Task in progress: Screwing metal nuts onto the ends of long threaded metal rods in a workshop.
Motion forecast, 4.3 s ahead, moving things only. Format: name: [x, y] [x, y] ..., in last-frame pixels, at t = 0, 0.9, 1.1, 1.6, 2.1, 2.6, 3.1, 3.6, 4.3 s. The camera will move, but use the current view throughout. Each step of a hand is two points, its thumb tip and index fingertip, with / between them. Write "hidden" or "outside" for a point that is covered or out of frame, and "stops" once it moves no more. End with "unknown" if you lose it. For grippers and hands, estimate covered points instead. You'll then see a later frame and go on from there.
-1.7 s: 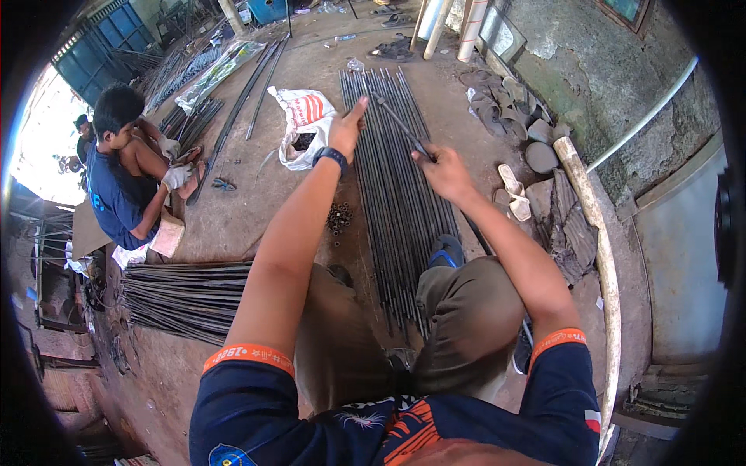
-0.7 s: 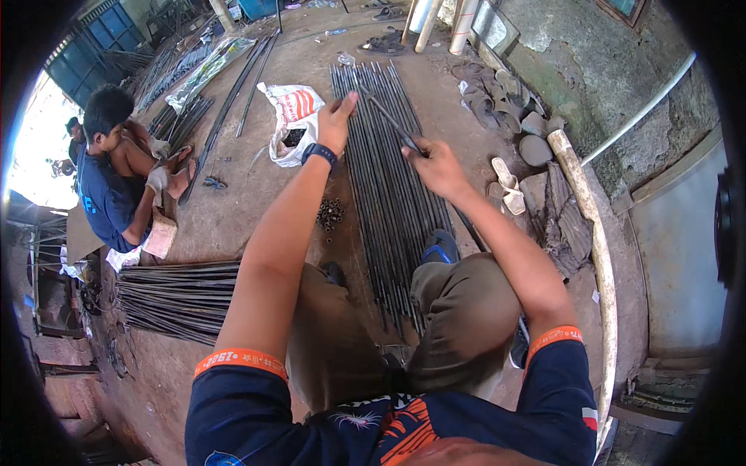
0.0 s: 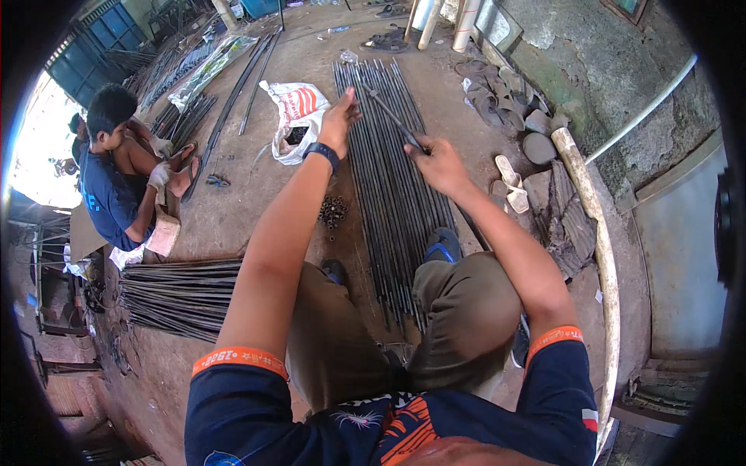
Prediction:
left hand: [350, 91]/[357, 98] [384, 91]/[377, 96] [379, 92]/[371, 93] [379, 90]/[376, 87] [370, 91]/[359, 91] [375, 88]/[378, 93] [378, 99]/[358, 96] [383, 96]/[361, 93] [363, 93]/[351, 84]

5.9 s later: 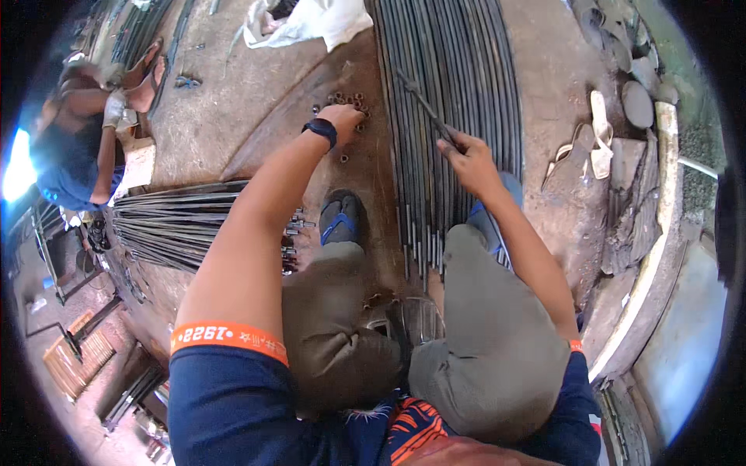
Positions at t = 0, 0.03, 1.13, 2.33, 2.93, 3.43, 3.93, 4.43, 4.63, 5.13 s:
small metal hex nut: [357, 118] [357, 118] [398, 79] hidden hidden hidden hidden hidden hidden hidden
left hand: [347, 127]/[355, 117] [345, 131]/[354, 122] [395, 61]/[396, 65] [394, 60]/[398, 67] [394, 60]/[403, 65] [399, 58]/[409, 66] [407, 60]/[406, 68] stops

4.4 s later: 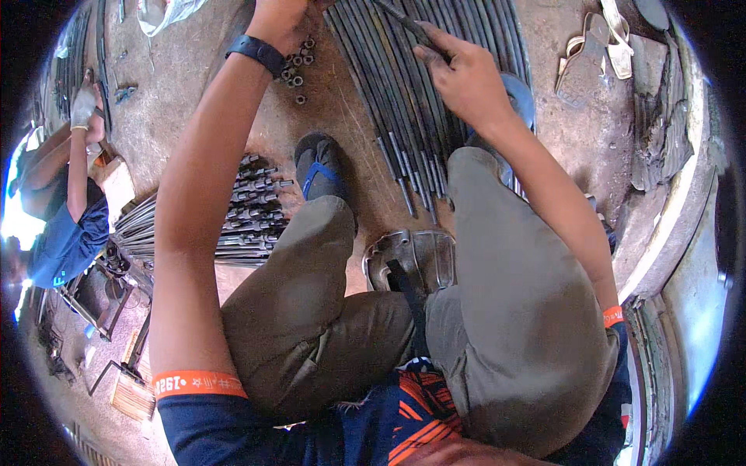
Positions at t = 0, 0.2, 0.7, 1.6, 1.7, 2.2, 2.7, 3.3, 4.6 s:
right hand: [422, 51]/[420, 28] [424, 51]/[423, 28] [426, 49]/[422, 27] [424, 48]/[425, 27] [421, 51]/[421, 29] [432, 48]/[432, 28] [436, 47]/[437, 27] [428, 54]/[430, 34] [425, 59]/[428, 40]

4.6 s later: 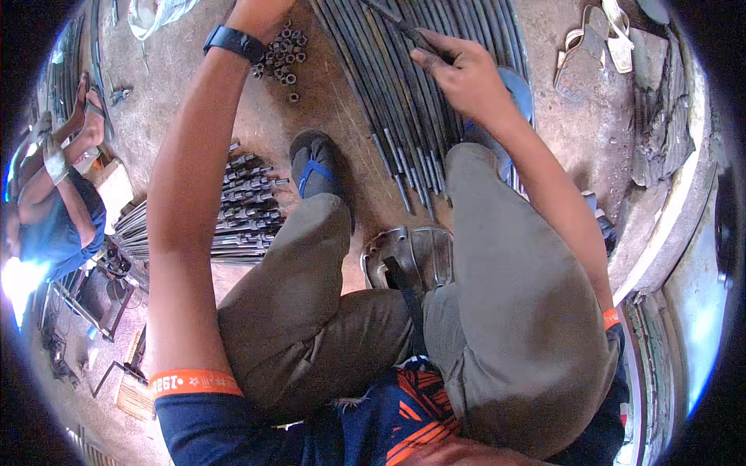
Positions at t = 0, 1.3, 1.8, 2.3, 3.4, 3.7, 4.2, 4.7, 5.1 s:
left hand: outside outside outside outside outside outside outside/[345, 12] outside outside

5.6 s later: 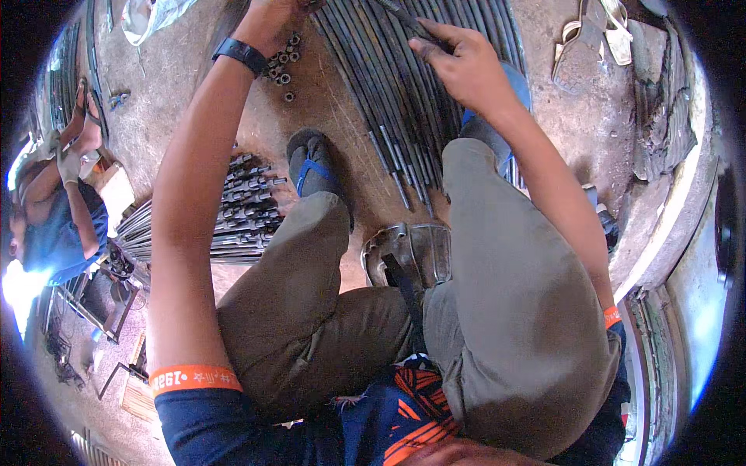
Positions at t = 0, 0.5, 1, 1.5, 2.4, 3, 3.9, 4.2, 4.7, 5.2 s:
long dark threaded metal rod: [426, 33] [428, 32] [430, 31] [431, 32] [432, 34] [437, 30] [439, 25] [443, 40] [444, 26] [455, 31]

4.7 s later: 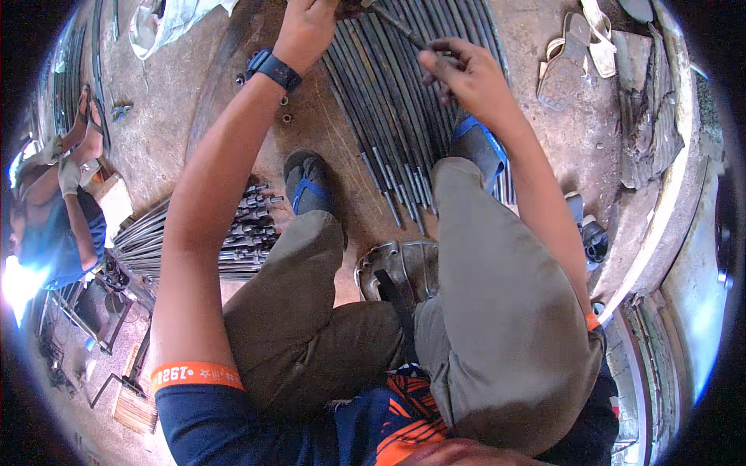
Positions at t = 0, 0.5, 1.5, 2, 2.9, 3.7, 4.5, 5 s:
left hand: outside outside outside outside/[305, 19] outside outside outside outside
right hand: [424, 63]/[432, 58] [430, 65]/[444, 53] stops

